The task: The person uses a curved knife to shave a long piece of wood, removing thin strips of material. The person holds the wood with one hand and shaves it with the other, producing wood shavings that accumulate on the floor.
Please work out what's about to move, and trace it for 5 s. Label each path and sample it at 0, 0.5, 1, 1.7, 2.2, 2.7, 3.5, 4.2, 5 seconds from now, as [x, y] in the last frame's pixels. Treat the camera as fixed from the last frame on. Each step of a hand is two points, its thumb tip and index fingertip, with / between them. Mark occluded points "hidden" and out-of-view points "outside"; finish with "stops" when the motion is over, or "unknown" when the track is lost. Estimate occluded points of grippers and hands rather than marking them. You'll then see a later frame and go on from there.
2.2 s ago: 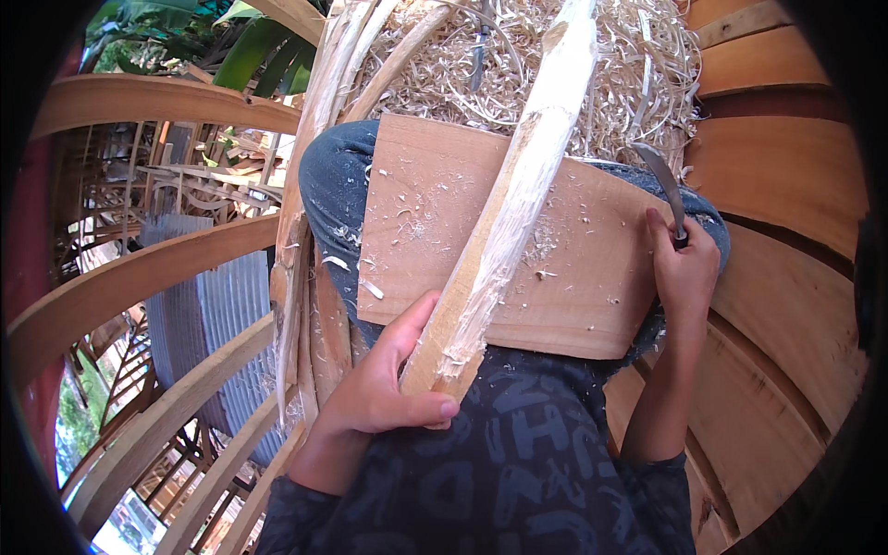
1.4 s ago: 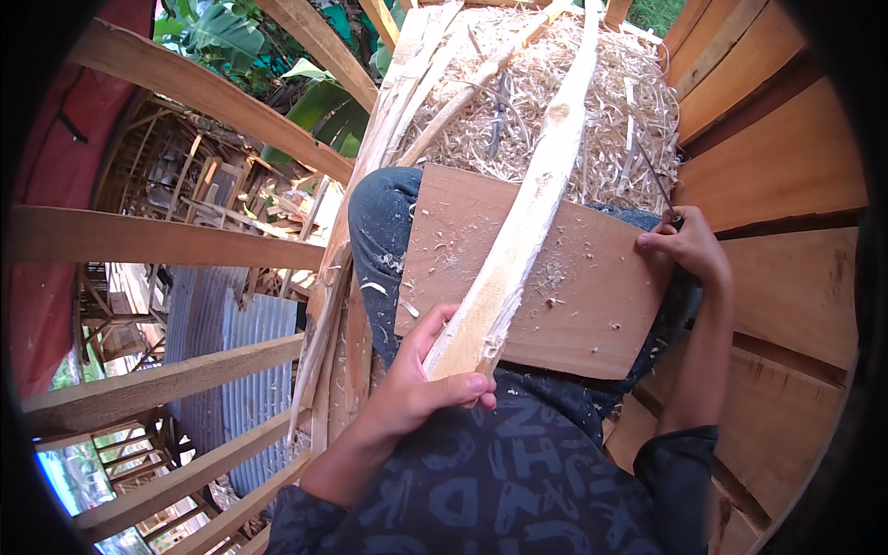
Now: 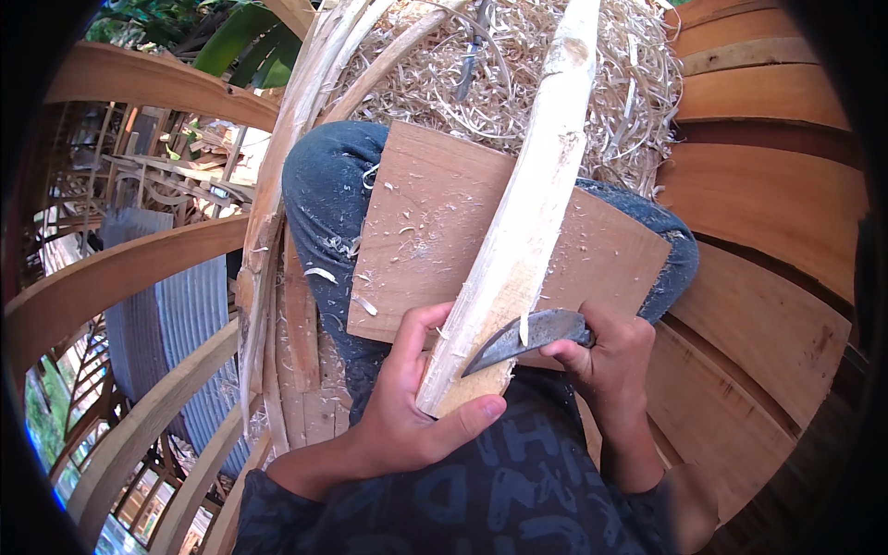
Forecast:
long pale piece of wood: [536, 208] [546, 226] [541, 203] [535, 197] [517, 208] [524, 202] [520, 179] [529, 176] [549, 115]
curved knife with dark handle: [538, 330] [665, 217] [524, 335] [503, 360] [649, 231] [626, 215] [622, 206] [510, 340] [600, 245]
left hand: [501, 405]/[468, 307] [489, 431]/[456, 328] [496, 403]/[452, 302] [476, 400]/[451, 299] [461, 431]/[444, 321] [463, 430]/[453, 319] [484, 396]/[425, 281] [498, 382]/[441, 263] [450, 331]/[485, 274]
right hand: [526, 353]/[589, 344] [653, 232]/[660, 276] [523, 360]/[580, 351] [514, 383]/[567, 371] [646, 255]/[646, 292] [618, 239]/[626, 271] [612, 234]/[620, 262] [520, 364]/[569, 350] [588, 263]/[588, 276]

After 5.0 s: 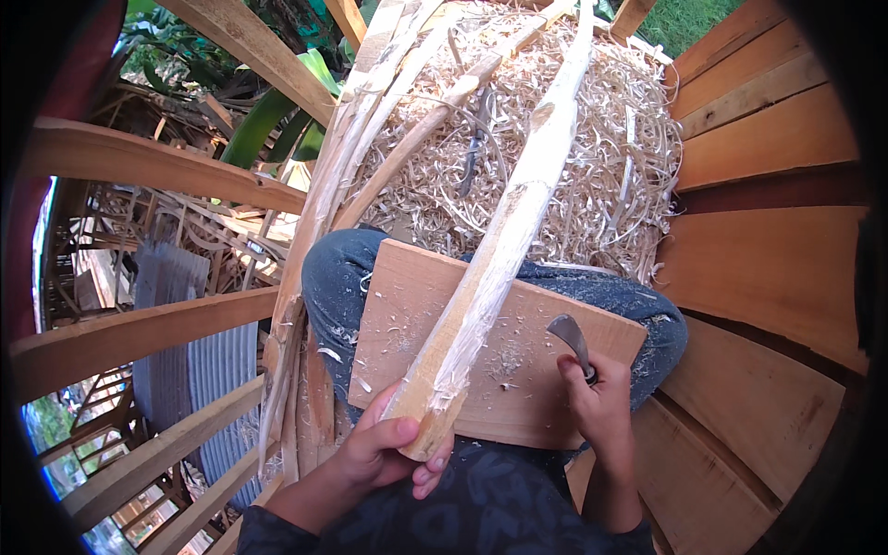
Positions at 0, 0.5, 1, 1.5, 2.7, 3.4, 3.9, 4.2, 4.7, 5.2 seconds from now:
long pale piece of wood: [511, 236] [575, 197] [582, 222] [564, 243] [547, 274] [526, 268] [497, 256] [488, 266] [476, 291] [497, 291]
curved knife with dark handle: [574, 340] [578, 275] [562, 334] [604, 296] [604, 340] [591, 334] [540, 365] [486, 408] [583, 327] [508, 402]
left hand: [405, 421]/[456, 371] [465, 430]/[512, 430] [548, 436]/[528, 397] [521, 459]/[494, 395] [513, 469]/[487, 402] [455, 472]/[494, 424] [418, 423]/[481, 413] [420, 426]/[472, 435] [406, 436]/[485, 451] [409, 434]/[495, 450]
right hand: [560, 358]/[564, 367] [531, 328]/[548, 341] [568, 370]/[562, 385] [592, 331]/[597, 351] [592, 369]/[599, 385] [580, 353]/[592, 375] [529, 387]/[535, 388] [487, 424]/[506, 427] [569, 353]/[590, 380] [499, 413]/[552, 407]

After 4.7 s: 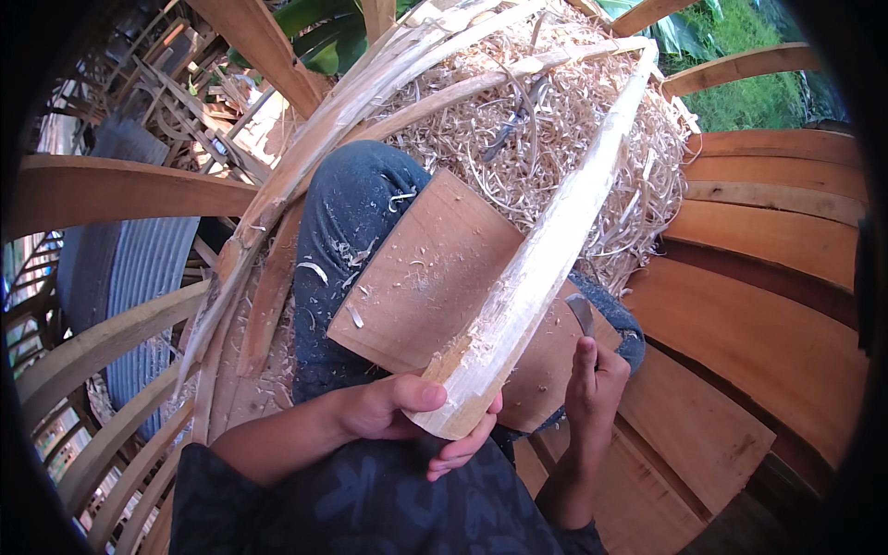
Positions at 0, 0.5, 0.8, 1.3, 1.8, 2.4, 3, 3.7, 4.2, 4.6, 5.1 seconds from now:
long pale piece of wood: [552, 250] [569, 257] [587, 271] [588, 271] [585, 282] [579, 263] [586, 268] [586, 264] [585, 265] [579, 259] [581, 255]
curved knife with dark handle: [584, 318] [504, 370] [654, 308] [596, 313] [600, 318] [562, 395] [605, 348] [551, 385] [572, 319] [504, 381] [498, 398]
left hand: [442, 385]/[503, 413] [451, 383]/[512, 413] [462, 443]/[517, 441] [506, 456]/[516, 422] [522, 471]/[512, 387] [497, 407]/[468, 378] [501, 409]/[477, 377] [502, 401]/[481, 358] [496, 408]/[476, 363] [492, 411]/[471, 361] [493, 416]/[473, 359]
right hand: [573, 337]/[572, 368] [503, 378]/[537, 384] [642, 320]/[619, 361] [569, 348]/[520, 350] [558, 352]/[513, 350] [551, 417]/[528, 425] [576, 377]/[572, 392] [547, 399]/[543, 409] [572, 348]/[572, 375] [510, 398]/[520, 397] [511, 396]/[527, 400]

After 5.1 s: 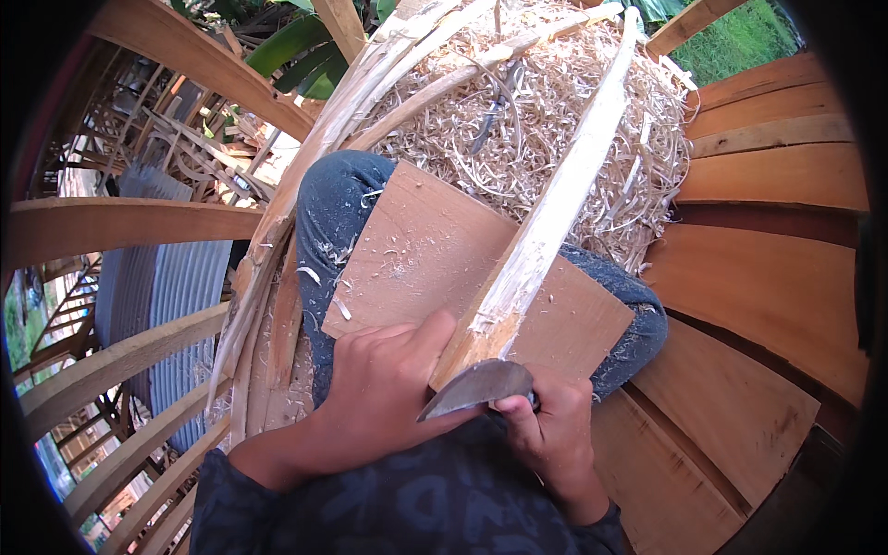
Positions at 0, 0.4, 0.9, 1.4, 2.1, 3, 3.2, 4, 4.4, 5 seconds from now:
long pale piece of wood: [552, 219] [552, 214] [538, 214] [550, 223] [548, 221] [544, 226] [533, 231] [514, 230] [508, 231] [508, 239]
curved knife with dark handle: [488, 383] [483, 387] [520, 382] [546, 325] [499, 371] [509, 350] [608, 297] [449, 377] [539, 280] [554, 292]
left hand: [479, 402]/[447, 340] [470, 401]/[437, 345] [478, 387]/[433, 335] [488, 399]/[447, 343] [487, 380]/[448, 326] [475, 371]/[443, 328] [461, 377]/[435, 335] [462, 374]/[434, 336] [460, 373]/[439, 322] [450, 394]/[417, 356]
right hand: [497, 379]/[525, 386] [497, 385]/[526, 390] [514, 399]/[531, 402] [549, 345]/[563, 375] [490, 386]/[522, 387] [518, 345]/[543, 361] [576, 330]/[576, 363] [484, 388]/[513, 387] [542, 306]/[548, 337] [543, 336]/[551, 355]

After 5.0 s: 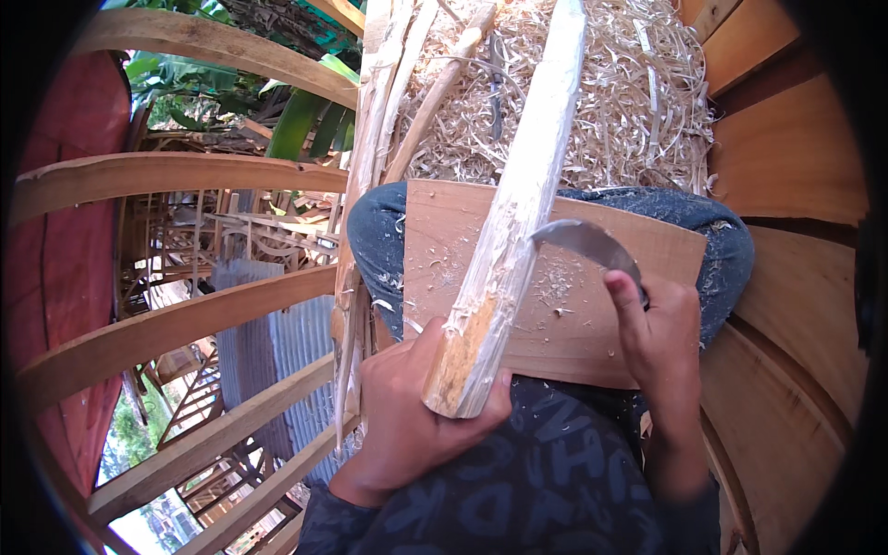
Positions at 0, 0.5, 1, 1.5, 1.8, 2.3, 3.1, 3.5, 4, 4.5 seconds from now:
long pale piece of wood: [519, 211] [538, 211] [536, 196] [543, 197] [543, 199] [550, 188] [564, 181] [565, 174] [561, 162] [550, 131]
curved knife with dark handle: [597, 246] [601, 259] [523, 392] [662, 239] [596, 253] [640, 231] [601, 219] [603, 216] [623, 251] [531, 280]
left hand: [509, 380]/[466, 350] [507, 377]/[475, 345] [509, 362]/[468, 326] [524, 369]/[477, 333] [535, 382]/[483, 335] [521, 359]/[482, 323] [552, 354]/[496, 306] [547, 356]/[496, 310] [519, 348]/[514, 327] [496, 352]/[490, 333]
right hand: [593, 295]/[621, 313] [599, 300]/[630, 321] [518, 415]/[578, 401] [643, 280]/[658, 326] [605, 281]/[627, 320] [621, 267]/[596, 311] [569, 275]/[565, 291] [559, 282]/[556, 287] [600, 282]/[584, 315] [529, 301]/[584, 306]

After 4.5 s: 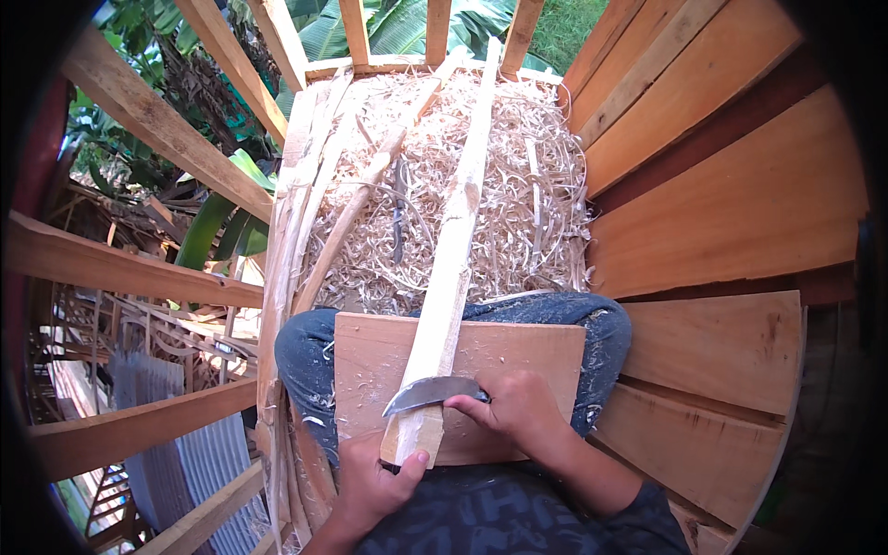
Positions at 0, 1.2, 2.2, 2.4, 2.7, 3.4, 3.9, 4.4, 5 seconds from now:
long pale piece of wood: [450, 271] [432, 287] [432, 276] [436, 277] [454, 271] [438, 328] [433, 336] [454, 354] [440, 331]
curved knife with dark handle: [441, 390] [424, 393] [444, 333] [430, 332] [426, 350] [459, 425] [467, 399] [534, 289] [454, 388]
left hand: [426, 451]/[416, 437] [397, 477]/[391, 472] [375, 491]/[386, 473] [398, 473]/[408, 461] [424, 466]/[441, 450] [435, 493]/[449, 460] [423, 500]/[445, 468] [447, 528]/[460, 496] [437, 509]/[444, 473]
right hand: [443, 407]/[488, 401] [440, 410]/[488, 408] [422, 370]/[416, 391] [410, 378]/[407, 391] [425, 393]/[423, 399] [462, 439]/[516, 425] [468, 414]/[526, 400] [526, 320]/[564, 348] [466, 407]/[521, 398]

